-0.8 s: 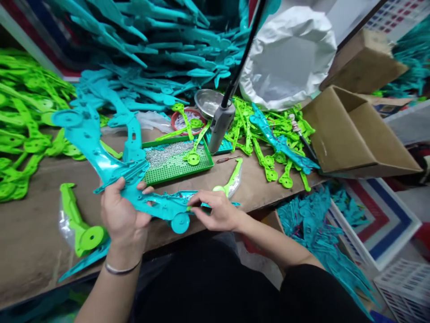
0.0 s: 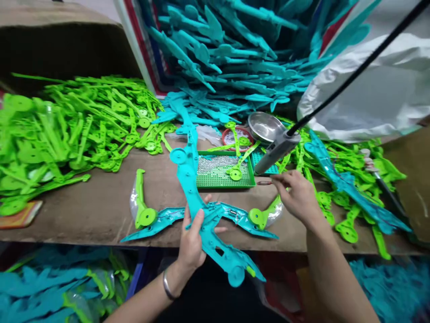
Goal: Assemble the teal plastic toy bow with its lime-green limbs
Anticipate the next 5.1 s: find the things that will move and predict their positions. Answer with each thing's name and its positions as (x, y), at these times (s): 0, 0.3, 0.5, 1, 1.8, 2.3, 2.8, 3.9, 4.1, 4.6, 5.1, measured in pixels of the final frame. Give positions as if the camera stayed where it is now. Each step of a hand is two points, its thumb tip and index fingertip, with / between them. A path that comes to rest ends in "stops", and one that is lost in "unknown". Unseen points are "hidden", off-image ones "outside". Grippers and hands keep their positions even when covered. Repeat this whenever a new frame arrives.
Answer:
teal bow cover shell: (205, 220) (206, 223) (206, 220) (208, 221) (200, 211) (179, 156) (177, 163) (179, 171) stops
teal bow base shell with wiring: (202, 214) (202, 214) (202, 214) (202, 214) (202, 214) (202, 214) (202, 214) (212, 214) stops
small lime-green insert: (251, 271) (249, 283) (247, 285) (243, 292) (236, 282) (172, 223) (131, 158) (146, 169) stops
small lime-green insert: hidden (221, 170) (210, 161) (209, 160) (207, 128) (220, 101) (223, 150) stops
left hand: (203, 207)/(198, 194) (209, 219)/(202, 203) (210, 221)/(202, 204) (212, 223)/(210, 210) (206, 212)/(200, 195) (189, 155)/(182, 146) (175, 168)/(169, 175) (227, 211)/(227, 206) (231, 215)/(230, 205) (233, 215)/(232, 206) (236, 211)/(234, 209)
right hand: (272, 179)/(268, 177) (224, 174)/(219, 172) (213, 164)/(207, 160) (213, 162)/(204, 162) (230, 149)/(230, 125) (280, 184)/(279, 176) (274, 201)/(273, 196) (241, 208)/(235, 206) (237, 209)/(232, 205) (238, 209)/(236, 203) (243, 210)/(241, 205)

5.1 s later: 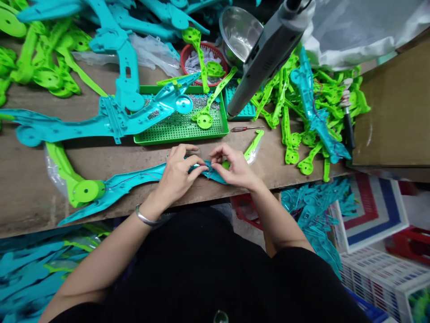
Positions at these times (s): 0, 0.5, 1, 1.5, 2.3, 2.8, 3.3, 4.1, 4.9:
teal bow base shell with wiring: (180, 171) (178, 170) (177, 170) (175, 171) (173, 173) (173, 176) (172, 177) (175, 178) (176, 174)
left hand: (205, 165)/(203, 164) (211, 166)/(212, 167) (212, 161)/(212, 165) (213, 160)/(209, 165) (216, 161)/(212, 159) (210, 162)/(212, 166) (213, 163)/(210, 162) (212, 164)/(211, 162) (180, 165)/(182, 163)
right hand: (214, 164)/(211, 158) (222, 167)/(218, 171) (220, 169)/(216, 171) (221, 170)/(214, 171) (218, 168)/(217, 168) (217, 169)/(216, 170) (216, 168)/(215, 169) (218, 169)/(216, 171) (216, 167)/(211, 167)

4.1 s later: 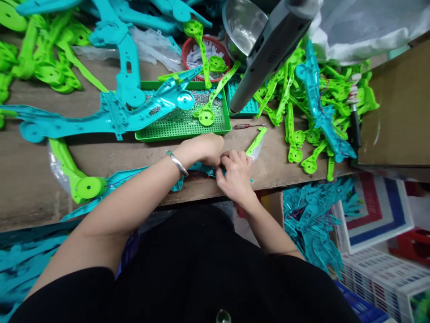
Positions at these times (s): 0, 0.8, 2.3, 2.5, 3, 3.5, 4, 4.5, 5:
left hand: (214, 161)/(212, 160) (181, 162)/(183, 160) (182, 180)/(180, 182) (184, 179)/(179, 177) (184, 174)/(184, 158) (187, 180)/(184, 158) (187, 175)/(183, 157) (185, 168)/(186, 159) (186, 166)/(186, 168)
right hand: (219, 167)/(218, 169) (217, 165)/(212, 164) (196, 161)/(189, 161) (200, 156)/(189, 155) (203, 177)/(203, 178) (205, 172)/(198, 171) (183, 177)/(184, 167) (192, 161)/(188, 156) (202, 158)/(194, 163)

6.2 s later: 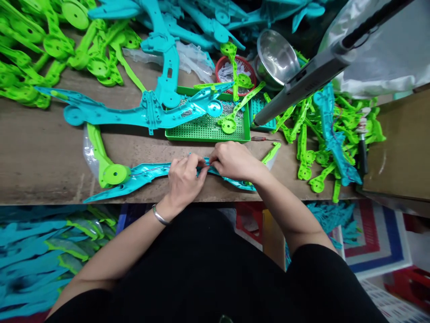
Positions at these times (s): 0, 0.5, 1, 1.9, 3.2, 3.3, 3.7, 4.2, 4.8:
left hand: (206, 165)/(203, 163) (199, 173)/(207, 168) (199, 176)/(205, 167) (206, 182)/(205, 167) (202, 184)/(204, 168) (203, 183)/(205, 169) (203, 184)/(204, 169) (204, 183)/(204, 168) (211, 190)/(212, 174)
right hand: (216, 161)/(211, 163) (210, 161)/(206, 159) (216, 148)/(211, 152) (213, 158)/(211, 163) (206, 157)/(200, 156) (202, 153)/(200, 154) (200, 160)/(198, 155) (202, 163)/(199, 153) (204, 162)/(198, 151)

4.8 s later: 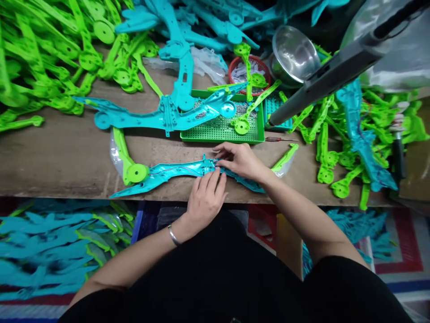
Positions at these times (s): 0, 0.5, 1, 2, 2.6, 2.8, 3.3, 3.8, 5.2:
teal bow cover shell: (167, 118) (167, 118) (167, 118) (152, 115) (269, 163) (263, 160) (222, 156) (210, 166) (205, 174)
teal bow base shell with wiring: (206, 168) (207, 167) (207, 172) (207, 172) (210, 170) (208, 171) (205, 173) (199, 175) (204, 181)
left hand: (224, 191)/(225, 175) (224, 187)/(226, 171) (229, 191)/(225, 177) (217, 186)/(225, 178) (219, 187)/(228, 175) (219, 187)/(227, 176) (219, 188)/(225, 175) (219, 191)/(227, 177) (145, 192)/(127, 173)
right hand: (218, 163)/(212, 152) (215, 159)/(209, 151) (192, 169)/(187, 160) (189, 131)/(190, 133) (279, 176)/(279, 172) (272, 171)/(270, 162) (236, 166)/(232, 145) (229, 175)/(218, 153) (218, 179)/(210, 153)

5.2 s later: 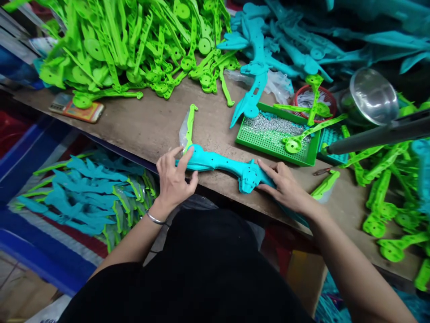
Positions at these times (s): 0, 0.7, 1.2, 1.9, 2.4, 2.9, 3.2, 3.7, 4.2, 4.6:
teal bow cover shell: (249, 175) (248, 175) (246, 174) (249, 171) (244, 168) (250, 168) (246, 166) (247, 169) (261, 171) (266, 177)
teal bow base shell with wiring: (247, 180) (247, 181) (244, 179) (246, 176) (242, 172) (247, 172) (244, 171) (246, 174) (260, 175) (265, 182)
lime-green bow limb with clear blade: (324, 187) (324, 187) (324, 187) (324, 187) (324, 187) (329, 195) (325, 195) (338, 191) (344, 186) (340, 183)
lime-green bow limb with clear blade: (188, 127) (188, 127) (188, 127) (188, 127) (188, 127) (188, 127) (202, 116) (191, 119) (193, 129) (194, 138)
left hand: (195, 171)/(192, 150) (236, 170)/(242, 155) (253, 158)/(237, 162) (283, 200)/(267, 201) (299, 203)/(284, 200) (302, 202)/(288, 200) (303, 200)/(287, 198) (300, 201)/(291, 193) (269, 205)/(264, 210) (201, 149)/(202, 160)
right hand: (258, 185)/(257, 159) (260, 181)/(258, 159) (267, 179)/(264, 169) (269, 184)/(267, 183) (277, 175)/(277, 187) (308, 198)/(310, 211) (303, 220)/(297, 229) (242, 152)/(240, 153) (215, 145)/(223, 155) (221, 156)/(228, 165)

